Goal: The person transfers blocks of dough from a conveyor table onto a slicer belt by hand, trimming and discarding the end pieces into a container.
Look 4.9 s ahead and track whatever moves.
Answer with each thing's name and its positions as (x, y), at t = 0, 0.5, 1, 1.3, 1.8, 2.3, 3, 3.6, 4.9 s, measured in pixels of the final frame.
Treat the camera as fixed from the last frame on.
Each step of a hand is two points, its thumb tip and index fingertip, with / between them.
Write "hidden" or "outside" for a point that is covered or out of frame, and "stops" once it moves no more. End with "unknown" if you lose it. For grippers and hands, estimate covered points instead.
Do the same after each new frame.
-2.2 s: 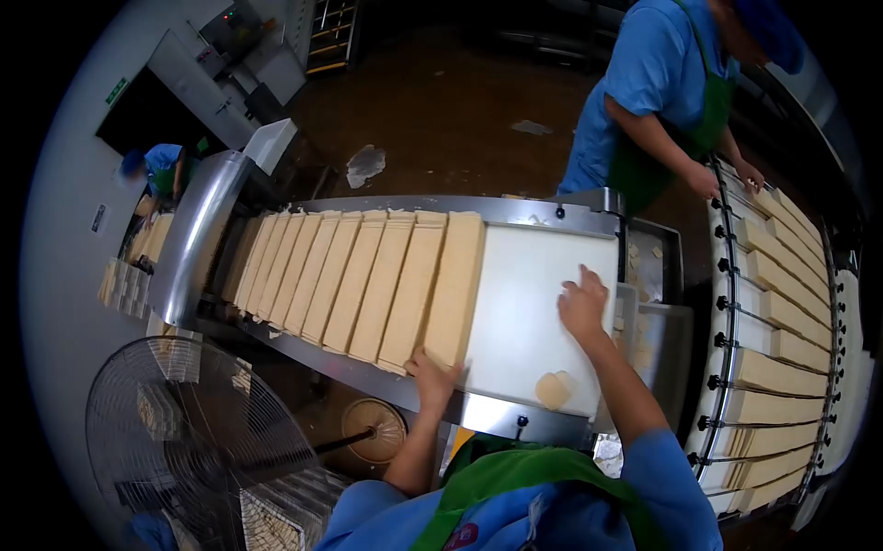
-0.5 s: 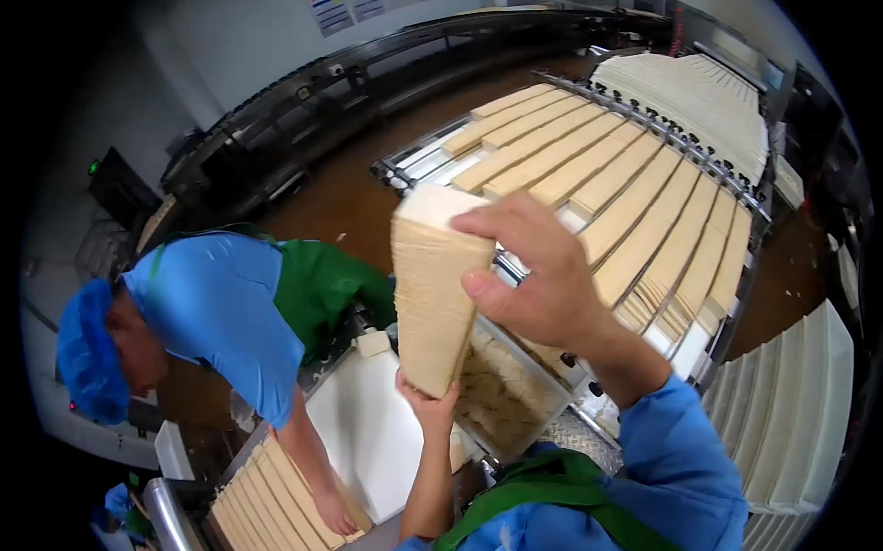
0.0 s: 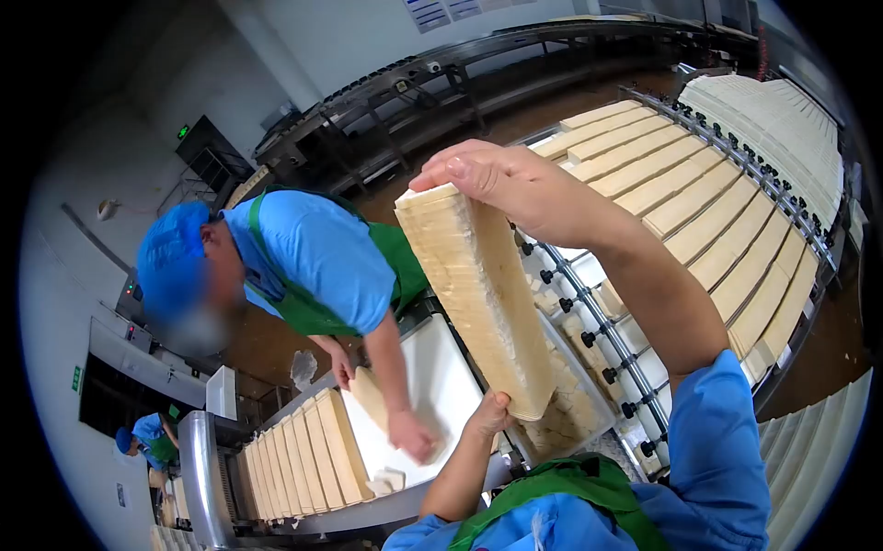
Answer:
long dough block: (480, 296) (474, 315) (454, 321) (446, 320) (455, 335) (461, 328) (611, 252) (632, 241) (632, 241)
long dough block: hidden hidden hidden hidden hidden hidden hidden (375, 412) (328, 435)
dough end piece: hidden hidden hidden hidden hidden hidden (578, 271) (554, 320) hidden
left hand: (496, 397)/(527, 367) (501, 407)/(513, 371) (486, 393)/(453, 355) (485, 390)/(459, 356) (482, 388)/(457, 357) (490, 372)/(441, 356) (577, 285)/(579, 257) (545, 335)/(537, 311) (397, 472)/(369, 476)
right hand: (450, 169)/(424, 195) (447, 277)/(425, 235) (486, 283)/(465, 209) (443, 331)/(405, 273) (471, 255)/(473, 208) (473, 346)/(463, 293) (623, 241)/(640, 231) (585, 302)/(593, 277) (340, 399)/(343, 375)

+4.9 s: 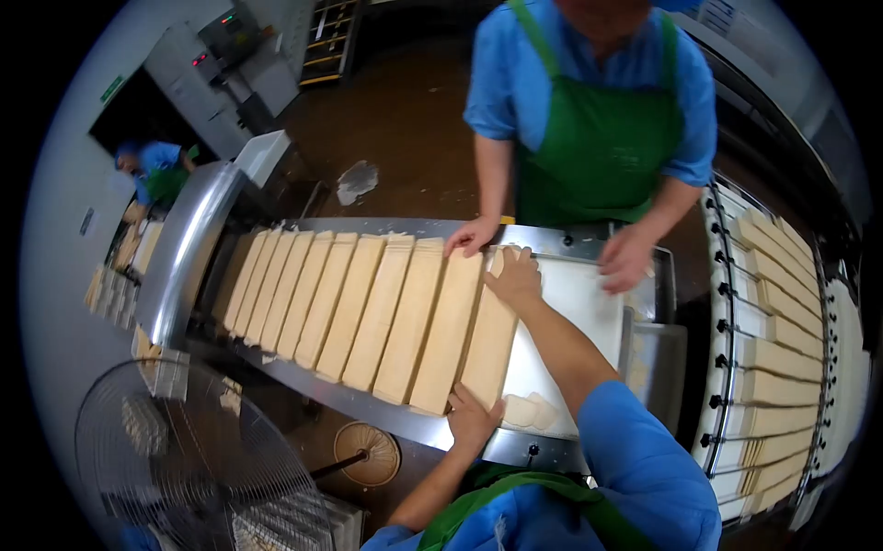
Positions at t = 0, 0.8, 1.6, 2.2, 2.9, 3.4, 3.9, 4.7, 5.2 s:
long dough block: (491, 331) (737, 458) (739, 523) (742, 519) (752, 513) stops
long dough block: hidden hidden hidden hidden (496, 355) (461, 342) (452, 328) (588, 357) (725, 487)
left hand: (501, 403)/(457, 386) (664, 463)/(690, 435) (687, 542)/(705, 538) (699, 526)/(716, 529) (629, 435)/(632, 414) (451, 404)/(414, 389) (465, 399)/(424, 379) (539, 400)/(523, 366) (674, 495)/(705, 468)
right hand: (491, 276)/(510, 250) (744, 449)/(755, 463) (753, 502)/(751, 506) (755, 500)/(761, 505) (717, 422)/(723, 418) (590, 371)/(592, 366) (470, 280)/(486, 252) (618, 315)/(653, 313) (749, 475)/(750, 484)

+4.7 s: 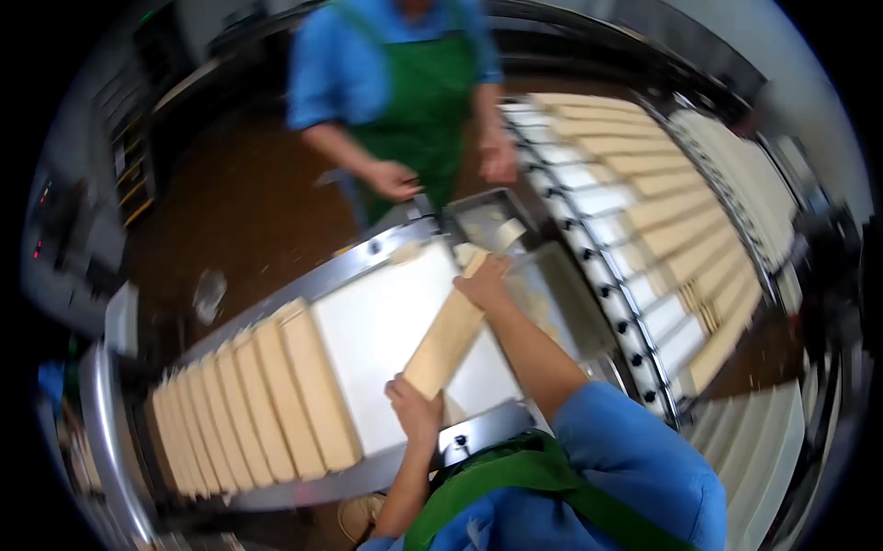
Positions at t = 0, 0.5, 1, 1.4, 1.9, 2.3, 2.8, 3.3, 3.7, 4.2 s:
long dough block: (447, 335) (669, 349) (696, 346) (706, 338) (720, 323) (707, 329) stops
long dough block: hidden hidden hidden hidden (334, 390) (334, 390) (321, 388) (320, 382) (325, 384) (417, 348)
dough end piece: hidden hidden (665, 378) (674, 366) (645, 353) (565, 340) hidden hidden hidden hidden
left hand: (438, 392)/(404, 374) (621, 389)/(630, 351) (667, 394)/(675, 366) (674, 379)/(685, 357) (638, 363)/(649, 337) (568, 365)/(560, 340) (361, 449)/(325, 460) (370, 436)/(327, 441) (372, 433)/(325, 439) (417, 411)/(378, 400)
right hand: (459, 281)/(492, 258) (691, 320)/(700, 325) (703, 315)/(705, 320) (710, 317)/(715, 310) (672, 365)/(669, 360) (653, 349)/(650, 341) (529, 363)/(529, 360) (349, 357)/(346, 328) (285, 343)/(289, 311) (414, 294)/(446, 264)

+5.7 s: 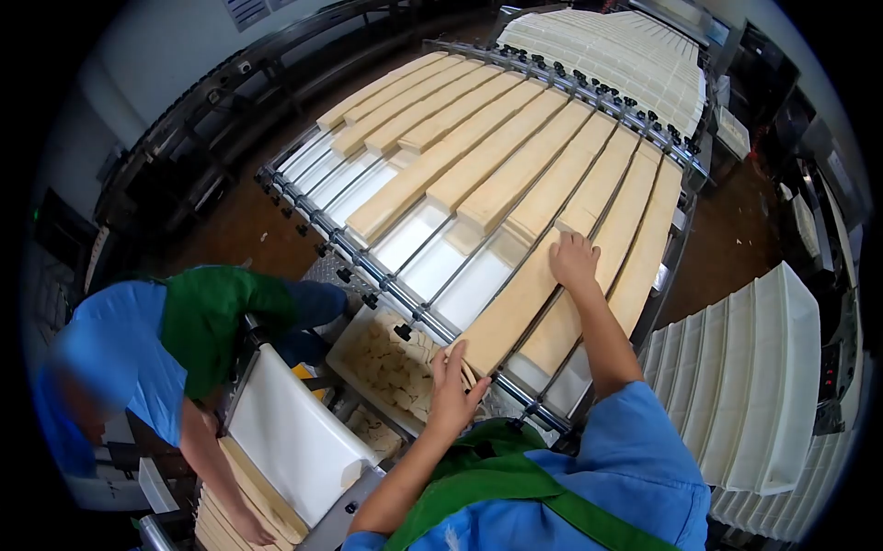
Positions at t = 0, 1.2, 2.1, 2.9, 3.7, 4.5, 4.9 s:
long dough block: (515, 307) (532, 283) stops
long dough block: hidden (234, 511) (234, 507) (226, 509) (287, 442) (434, 326) (446, 303)
dough end piece: (465, 369) (384, 417) hidden hidden hidden hidden hidden
left hand: (487, 381)/(462, 343) (375, 424)/(351, 404) (292, 519)/(276, 530) (297, 517)/(279, 523) (333, 458)/(300, 435) (408, 388)/(388, 355) (413, 374)/(406, 341)
right hand: (556, 246)/(565, 238) (481, 337)/(476, 336) (299, 450)/(279, 429) (224, 463)/(217, 438) (383, 332)/(426, 310) (493, 252)/(511, 240) (426, 340)/(426, 313)

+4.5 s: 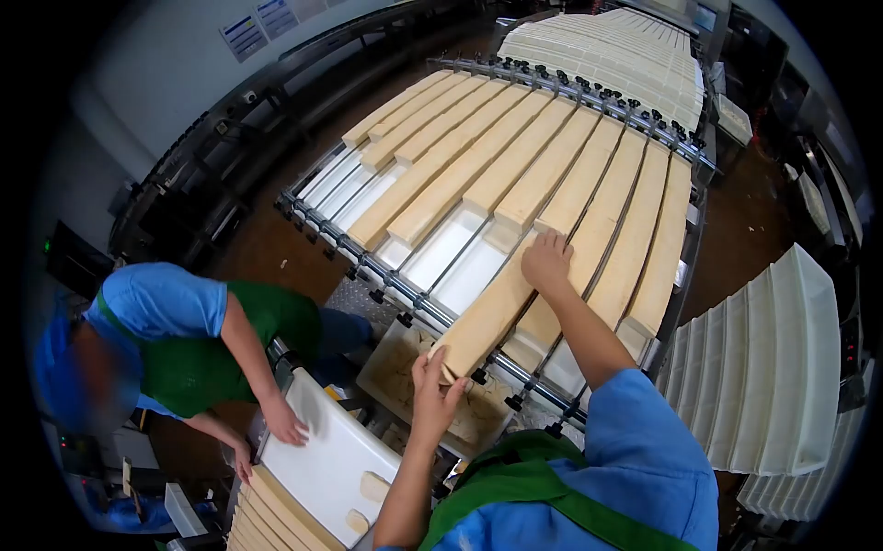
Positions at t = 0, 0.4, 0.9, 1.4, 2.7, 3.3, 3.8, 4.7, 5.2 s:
long dough block: (493, 311) (514, 281) stops
left hand: (463, 380)/(443, 350) (467, 366)/(460, 335) (442, 448)/(442, 434) (448, 470)/(445, 464) (445, 474)/(443, 468) stops
right hand: (528, 252)/(543, 240) (478, 333)/(478, 307) (472, 356)/(464, 345) (472, 356)/(465, 350) (467, 360)/(462, 355) (465, 359)/(462, 354) (468, 357)/(461, 352) (472, 352)/(463, 344) (485, 336)/(473, 328)

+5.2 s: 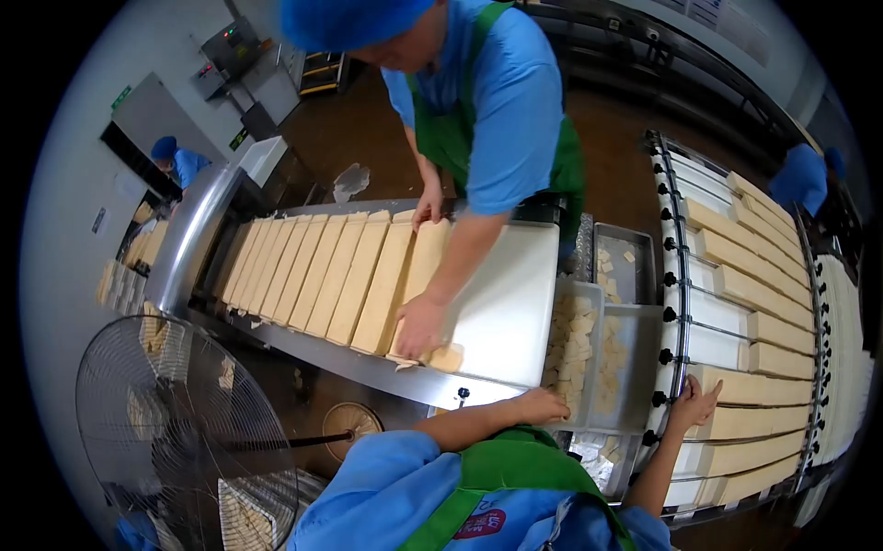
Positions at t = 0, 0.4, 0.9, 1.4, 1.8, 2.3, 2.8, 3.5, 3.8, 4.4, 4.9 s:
long dough block: (384, 287) (384, 287) (386, 281) (389, 277) (417, 277) (566, 301) (700, 337) (737, 349) (757, 352) (730, 344) (730, 344)
dough end piece: hidden hidden hidden hidden hidden hidden (656, 323) (689, 337) (676, 333) hidden hidden
left hand: (555, 419)/(558, 415) (437, 350)/(432, 339) (391, 351)/(361, 334) (404, 348)/(369, 327) (410, 350)/(384, 323) (503, 336)/(491, 298) (651, 341)/(665, 302) (684, 344)/(695, 319) (669, 340)/(678, 315) (559, 374)/(570, 360) (396, 348)/(394, 341)
right hand: (689, 386)/(692, 375) (677, 383)/(681, 374) (502, 309)/(500, 296) (391, 234)/(406, 214) (435, 236)/(461, 220) (606, 284)/(643, 292) (736, 341)/(735, 352) (738, 339)/(749, 332) (691, 341)/(693, 330) (658, 345)/(664, 333) (537, 363)/(534, 358)

